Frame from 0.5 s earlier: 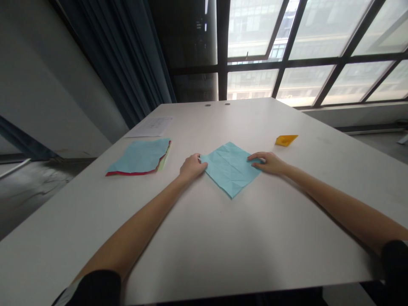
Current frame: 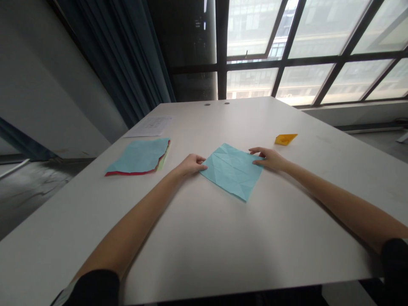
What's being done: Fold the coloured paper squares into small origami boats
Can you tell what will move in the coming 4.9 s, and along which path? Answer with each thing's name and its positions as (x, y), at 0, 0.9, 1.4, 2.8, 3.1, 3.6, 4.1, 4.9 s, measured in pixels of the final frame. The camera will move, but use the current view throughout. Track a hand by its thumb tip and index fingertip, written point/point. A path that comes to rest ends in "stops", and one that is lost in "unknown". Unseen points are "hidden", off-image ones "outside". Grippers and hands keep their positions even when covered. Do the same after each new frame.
left hand: (209, 169)/(209, 164) (203, 164)/(206, 163) (206, 165)/(212, 164) (201, 166)/(207, 166) (200, 166)/(207, 166) (204, 159)/(202, 166) (207, 163)/(204, 163) (204, 156)/(202, 164)
right hand: (254, 162)/(249, 151) (256, 158)/(255, 158) (250, 159)/(246, 151) (240, 191)/(238, 195) stops

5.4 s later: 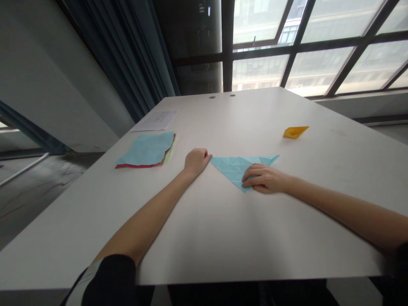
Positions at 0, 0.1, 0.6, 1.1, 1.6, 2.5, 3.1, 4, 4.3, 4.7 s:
light blue paper square: (240, 168) (240, 168) (240, 168) (241, 168) (244, 170) (246, 169) (246, 168) (244, 153) (244, 155) (242, 157)
left hand: (211, 155)/(208, 158) (211, 155)/(209, 155) (232, 171)/(225, 161) (234, 171)/(222, 157) (239, 173)/(225, 156) (238, 173)/(223, 156) (225, 151)/(221, 148) (222, 152)/(222, 146) (222, 151)/(222, 145) (227, 153)/(226, 147)
right hand: (251, 186)/(244, 189) (251, 185)/(244, 189) (253, 184)/(244, 188) (253, 188)/(245, 190) (247, 182)/(240, 162) (265, 175)/(257, 152) (262, 155)/(262, 157) (267, 144)/(268, 134) (265, 148)/(261, 143) (260, 153)/(256, 147)

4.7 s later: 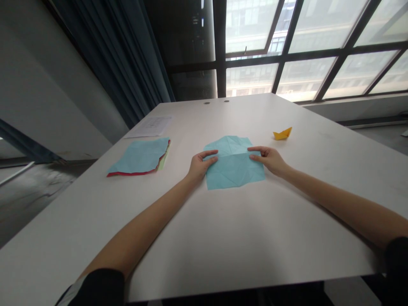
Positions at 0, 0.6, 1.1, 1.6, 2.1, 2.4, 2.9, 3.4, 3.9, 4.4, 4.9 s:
light blue paper square: (233, 162) (234, 166) (234, 165) (236, 172) (239, 177) (236, 171) (233, 169) (235, 178) (234, 164) (242, 176) (231, 170)
left hand: (219, 158)/(218, 152) (221, 157)/(219, 154) (219, 155)/(217, 153) (231, 161)/(228, 159) (234, 163)/(231, 165) (230, 161)/(227, 158) (230, 167)/(226, 151) (233, 168)/(229, 164) (223, 166)/(219, 169) (234, 181)/(237, 173) (233, 175)/(229, 166)
right hand: (250, 157)/(247, 151) (249, 156)/(248, 154) (250, 155)/(249, 153) (246, 160)/(244, 157) (243, 162)/(239, 161) (250, 154)/(239, 155) (246, 163)/(241, 155) (243, 171)/(239, 157) (246, 161)/(246, 149) (246, 163)/(245, 150) (242, 171)/(239, 172)

